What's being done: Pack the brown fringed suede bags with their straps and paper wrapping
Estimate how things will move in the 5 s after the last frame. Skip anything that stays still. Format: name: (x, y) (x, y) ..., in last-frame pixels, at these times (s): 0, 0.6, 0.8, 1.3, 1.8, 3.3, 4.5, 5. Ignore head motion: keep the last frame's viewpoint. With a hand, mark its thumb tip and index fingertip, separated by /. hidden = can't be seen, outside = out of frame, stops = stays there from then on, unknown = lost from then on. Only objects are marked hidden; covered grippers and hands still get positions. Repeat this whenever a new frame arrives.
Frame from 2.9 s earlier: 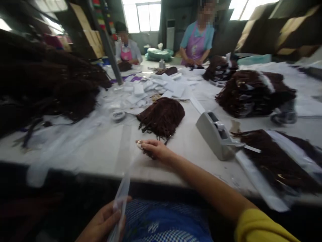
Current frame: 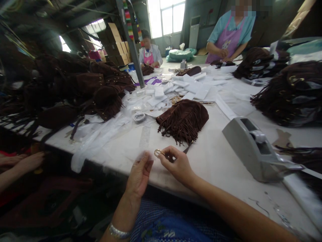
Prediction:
brown suede strap with metal buckle: (163, 155) (162, 158) (161, 158) (158, 156) (159, 156) (157, 153) (157, 160) (160, 161)
clear plastic strap sleeve: (143, 160) (146, 159) (145, 158) (145, 159) (146, 157) (144, 156) (151, 162) (155, 163)
left hand: (148, 155)/(145, 152) (153, 156)/(150, 152) (152, 156)/(149, 151) (153, 157)/(151, 152) (156, 157)/(153, 152) (154, 154)/(151, 152) (153, 166)/(151, 157) (158, 164)/(159, 164)
right hand: (160, 155)/(161, 158) (158, 160)/(157, 161) (157, 161)/(155, 158) (157, 159)/(158, 150) (158, 157)/(160, 154) (165, 154)/(165, 152) (165, 161)/(162, 158) (168, 156)/(165, 155)

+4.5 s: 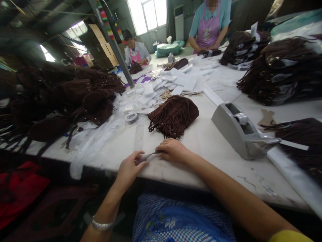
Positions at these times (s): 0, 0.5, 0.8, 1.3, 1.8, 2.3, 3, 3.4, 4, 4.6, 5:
brown suede strap with metal buckle: (151, 155) (154, 156) (161, 151) (169, 145) (152, 161) (153, 158) (146, 171) (148, 163) (159, 165) (162, 157) (162, 157)
clear plastic strap sleeve: (146, 158) (149, 159) (154, 155) (166, 146) (150, 162) (153, 158) (146, 171) (148, 163) (159, 165) (162, 157) (162, 157)
left hand: (148, 161)/(146, 154) (152, 159)/(154, 159) (160, 154)/(159, 151) (168, 150)/(167, 146) (136, 145)/(138, 143) (139, 173)/(138, 166) (139, 170)/(141, 168) (137, 168)/(138, 162) (154, 162)/(158, 155) (165, 157)/(165, 149) (166, 160)/(167, 157)
right hand: (159, 155)/(156, 153) (161, 150)/(158, 150) (168, 139)/(160, 139) (174, 142)/(170, 143) (168, 147)/(165, 146) (173, 143)/(169, 142) (151, 170)/(149, 170) (153, 167)/(152, 167) (160, 174)/(159, 168) (172, 163)/(167, 160) (172, 162)/(166, 156)

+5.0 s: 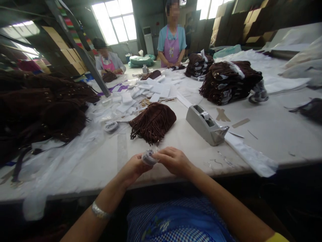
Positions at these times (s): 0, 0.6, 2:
brown suede strap with metal buckle: (149, 158) (153, 147) (157, 140)
clear plastic strap sleeve: (149, 158) (153, 147) (157, 139)
left hand: (154, 160)/(154, 157) (155, 149)/(156, 150) (158, 145)/(158, 140)
right hand: (159, 160)/(153, 156) (159, 147)/(157, 146) (159, 139)/(158, 139)

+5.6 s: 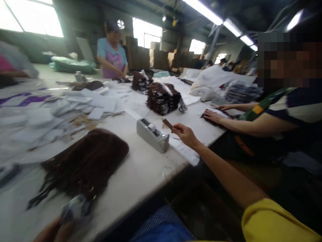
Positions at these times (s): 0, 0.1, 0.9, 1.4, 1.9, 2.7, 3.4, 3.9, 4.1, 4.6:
brown suede strap with metal buckle: hidden (79, 205) (73, 210) (72, 215) (75, 208) (76, 203) (83, 195) (83, 191) (78, 196) (83, 193)
clear plastic strap sleeve: hidden (79, 205) (73, 209) (71, 214) (74, 207) (76, 202) (83, 194) (82, 190) (77, 195) (82, 192)
brown paper strip: (169, 125) (149, 143) (66, 223) (50, 238) outside outside (56, 223) (83, 197) (44, 224) (59, 214)
right hand: (172, 129)/(170, 128) (158, 144)/(156, 143) (93, 200)/(86, 202) (75, 219)/(76, 218) (76, 217)/(77, 213) (77, 209)/(85, 211) (84, 202)/(86, 197) (88, 194)/(97, 177) (95, 183)/(91, 186) (85, 199)/(91, 187)

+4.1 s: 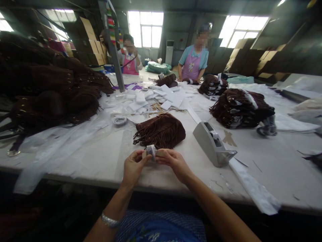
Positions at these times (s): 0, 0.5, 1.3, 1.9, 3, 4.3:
brown suede strap with metal buckle: (151, 152) (154, 152) (156, 153) (161, 154) (162, 149) (155, 150)
clear plastic strap sleeve: (151, 151) (154, 152) (156, 153) (161, 153) (162, 149) (155, 150)
brown paper strip: (146, 154) (153, 155) (157, 156) (160, 155) (161, 151) (156, 152)
left hand: (151, 155)/(146, 152) (153, 156)/(149, 153) (154, 157)/(152, 155) (157, 159)/(157, 156) (156, 163)/(158, 149) (158, 155)/(153, 148)
right hand: (164, 151)/(158, 152) (156, 156)/(158, 152) (155, 160)/(158, 157) (158, 159)/(162, 160) (159, 156)/(159, 151) (196, 146)/(195, 141)

